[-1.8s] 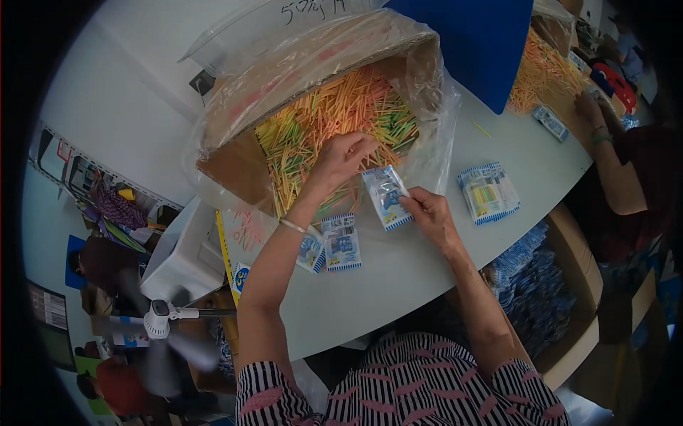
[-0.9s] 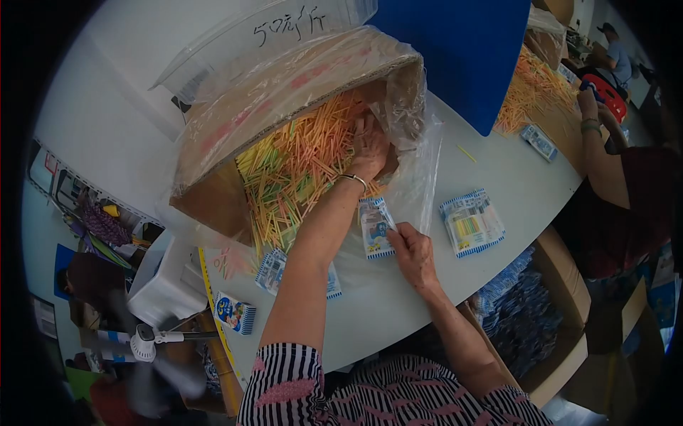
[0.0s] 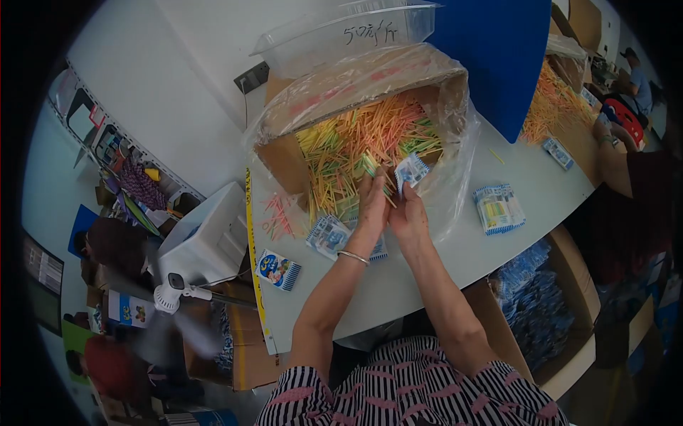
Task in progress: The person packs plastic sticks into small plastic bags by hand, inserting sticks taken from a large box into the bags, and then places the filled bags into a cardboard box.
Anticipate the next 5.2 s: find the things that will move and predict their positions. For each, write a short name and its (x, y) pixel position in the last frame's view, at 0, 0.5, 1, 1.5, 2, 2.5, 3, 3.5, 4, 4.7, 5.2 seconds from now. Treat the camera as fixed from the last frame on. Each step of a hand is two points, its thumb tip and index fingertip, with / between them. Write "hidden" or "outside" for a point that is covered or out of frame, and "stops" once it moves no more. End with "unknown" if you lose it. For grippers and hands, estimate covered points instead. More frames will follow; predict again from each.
small blue-and-white plastic bag: (411, 171) (401, 169) (408, 166) (385, 211) (390, 214) (392, 215) (392, 200) (394, 205) (401, 209) (491, 203) (498, 208)
small blue-and-white plastic bag: (378, 248) (378, 248) (378, 248) (378, 248) (378, 248) (378, 248) (378, 248) (378, 248) (378, 248) (370, 236) (376, 218)
bunch of colorful plastic sticks: (372, 170) (366, 177) (353, 183) (343, 166) (358, 179) (381, 199) (392, 206) (395, 212) (404, 213) hidden hidden
left hand: (379, 170)/(382, 167) (380, 180)/(377, 170) (349, 167)/(357, 168) (331, 146)/(347, 151) (356, 170)/(371, 176) (374, 183)/(385, 181) (384, 186)/(378, 173) (395, 200)/(391, 180) (401, 206)/(397, 185) (366, 234)/(363, 211) (369, 215)/(367, 211)
right hand: (405, 178)/(396, 172) (399, 179)/(390, 174) (412, 175)/(410, 172) (394, 213)/(389, 214) (397, 217)/(391, 217) (399, 214)/(392, 214) (405, 201)/(395, 197) (399, 220)/(392, 214) (403, 223)/(400, 219) (494, 211)/(492, 203) (396, 229)/(404, 211)

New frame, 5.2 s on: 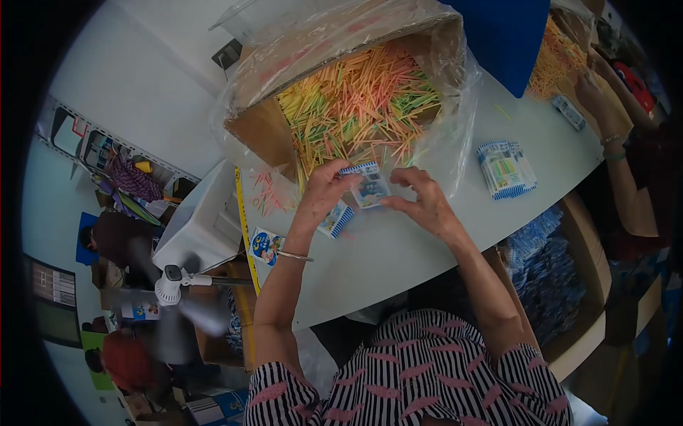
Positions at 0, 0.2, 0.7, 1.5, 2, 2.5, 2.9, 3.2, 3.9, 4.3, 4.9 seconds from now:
small blue-and-white plastic bag: (367, 185) (371, 193) (390, 183) (394, 171) (393, 176) (393, 166) (400, 154) (387, 136) (390, 130) (384, 175) (363, 191)
bunch of colorful plastic sticks: hidden hidden hidden hidden hidden (350, 100) (339, 137) (349, 136) (340, 153) (330, 150) (323, 162)
left hand: (360, 182)/(358, 178) (361, 183)/(360, 180) (385, 166)/(372, 165) (420, 98)/(421, 80) (417, 92)/(418, 77) (356, 99)/(363, 100) (338, 126)/(344, 124) (357, 138)/(354, 126) (330, 139)/(334, 135) (315, 131)/(324, 132) (308, 141)/(317, 145)
right hand: (391, 197)/(399, 176) (380, 195)/(381, 190) (394, 180)/(397, 185) (402, 176)/(410, 179) (401, 177)/(410, 180) (402, 172)/(411, 180) (403, 161)/(403, 170) (391, 139)/(380, 134) (401, 138)/(397, 132) (394, 173)/(391, 179) (372, 187)/(370, 190)

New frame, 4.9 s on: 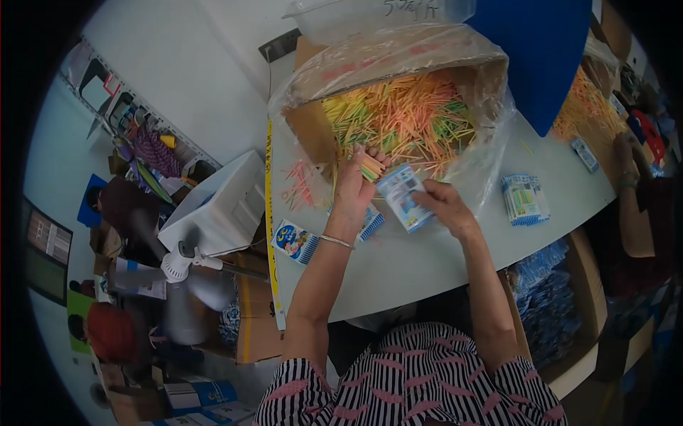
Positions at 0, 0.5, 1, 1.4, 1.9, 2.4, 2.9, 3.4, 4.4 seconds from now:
small blue-and-white plastic bag: (406, 198) (373, 209) (365, 219) (295, 221) (339, 192) (426, 212) (423, 216) (425, 213) (430, 219)
bunch of colorful plastic sticks: (369, 166) (353, 178) (353, 184) (357, 199) (361, 217) (384, 178) (399, 182) (404, 179) (410, 191)
left hand: (359, 144)/(366, 150) (338, 159)/(349, 164) (337, 163)/(352, 165) (327, 181)/(342, 180) (358, 188)/(366, 183) (375, 153)/(380, 159) (391, 159)/(398, 164) (396, 156)/(405, 160) (403, 169)/(411, 174)
right hand: (412, 196)/(408, 199) (384, 204)/(383, 205) (379, 207)/(376, 199) (312, 211)/(314, 206) (358, 191)/(359, 184) (432, 211)/(426, 214) (422, 213)/(420, 215) (425, 214)/(419, 220) (430, 220)/(422, 224)

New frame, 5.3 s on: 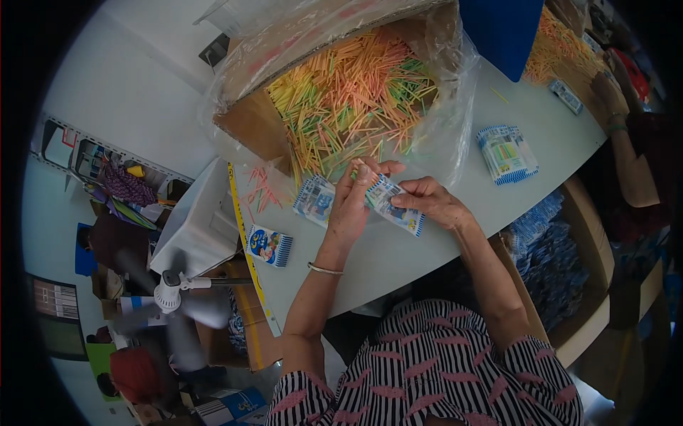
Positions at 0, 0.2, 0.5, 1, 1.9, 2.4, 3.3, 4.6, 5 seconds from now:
small blue-and-white plastic bag: (395, 204) (395, 195) (397, 178) (387, 156) (501, 140) (509, 154) stops
small blue-and-white plastic bag: (317, 201) (317, 201) (317, 201) (317, 201) (317, 201) (333, 211) (336, 182) (369, 180) (377, 190)
bunch of colorful plastic sticks: (372, 187) (383, 183) (397, 186) (388, 163) hidden hidden hidden hidden hidden
left hand: (362, 164)/(376, 167) (369, 163)/(384, 156) (385, 154)/(389, 139) (384, 141)/(380, 124) (430, 248)/(441, 232) (341, 180)/(340, 157) (327, 186)/(322, 166) (360, 165)/(353, 162) (375, 108)/(380, 87)
right hand: (393, 199)/(388, 206) (395, 191)/(388, 197) (399, 172)/(389, 172) (394, 164)/(387, 160) (502, 140)/(496, 138) (482, 154)/(498, 130) (345, 185)/(348, 167) (385, 175)/(385, 171) (399, 182)/(402, 182)

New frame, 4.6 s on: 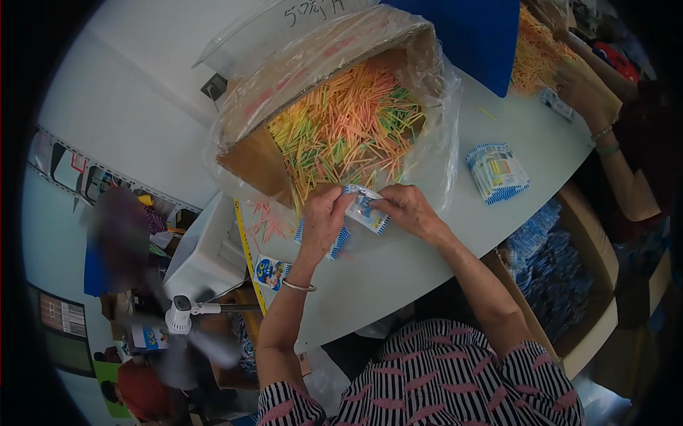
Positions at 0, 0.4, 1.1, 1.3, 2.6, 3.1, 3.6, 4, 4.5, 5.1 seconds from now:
small blue-and-white plastic bag: (366, 209) (379, 214) (380, 214) (379, 213) (392, 149) (324, 214) (303, 201) (371, 207) stops
bunch of colorful plastic sticks: hidden hidden hidden (369, 106) (340, 161) (331, 163) (321, 166) (312, 169) (336, 179) (361, 191)
left hand: (353, 197)/(346, 195) (365, 140)/(369, 120) (386, 117)/(389, 108) (385, 116)/(385, 108) (342, 153)/(353, 149) (322, 167)/(335, 168) (312, 187)/(324, 180) (309, 162)/(322, 157) (337, 176)/(357, 174) (352, 188)/(361, 177)
right hand: (377, 205)/(377, 201) (392, 210)/(395, 210) (393, 212)/(395, 210) (391, 211)/(396, 211) (398, 156)/(390, 153) (341, 209)/(343, 217) (322, 206)/(322, 203) (381, 207)/(380, 213) (384, 212)/(380, 216) (386, 210)/(379, 211)

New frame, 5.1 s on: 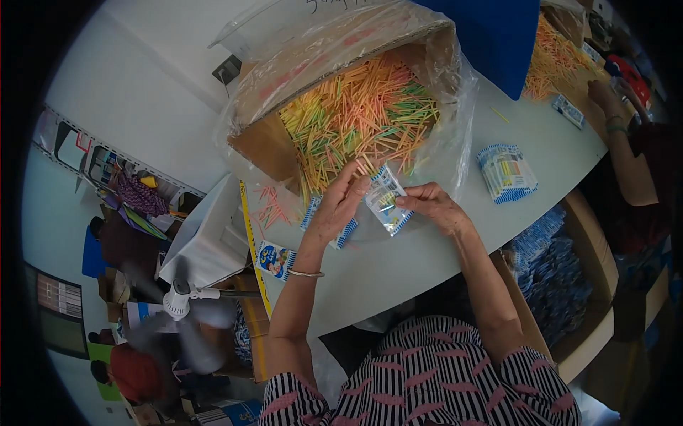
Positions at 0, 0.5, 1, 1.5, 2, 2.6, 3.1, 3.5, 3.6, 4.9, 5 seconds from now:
small blue-and-white plastic bag: (387, 200) (393, 189) (398, 193) (416, 182) (402, 199) (401, 206) (407, 204) (444, 176) (503, 157) (507, 171) (507, 171)
small blue-and-white plastic bag: (323, 220) (323, 220) (323, 220) (323, 220) (323, 220) (323, 220) (323, 220) (323, 220) (337, 219) (365, 211) (374, 211)
bunch of colorful plastic sticks: (374, 181) (398, 193) (403, 198) (417, 189) (404, 205) (404, 211) (409, 209) (446, 183) hidden hidden hidden
a few thin plastic sticks: hidden hidden hidden hidden (359, 160) (387, 180) hidden hidden hidden hidden hidden
left hand: (366, 177)/(374, 166) (388, 184)/(386, 160) (398, 188)/(397, 170) (362, 201)/(368, 190) (358, 159)/(356, 140) (384, 179)/(386, 169) (393, 186)/(396, 178) (373, 178)/(371, 164) (341, 202)/(331, 181) (352, 207)/(353, 201) (361, 204)/(359, 202)
right hand: (397, 201)/(390, 203) (397, 200)/(390, 197) (401, 204)/(393, 200) (420, 189)/(414, 190) (408, 203)/(403, 207) (407, 212)/(401, 212) (408, 207)/(400, 208) (450, 181)/(443, 179) (503, 163)/(501, 157) (377, 207)/(380, 205) (385, 209)/(387, 207)

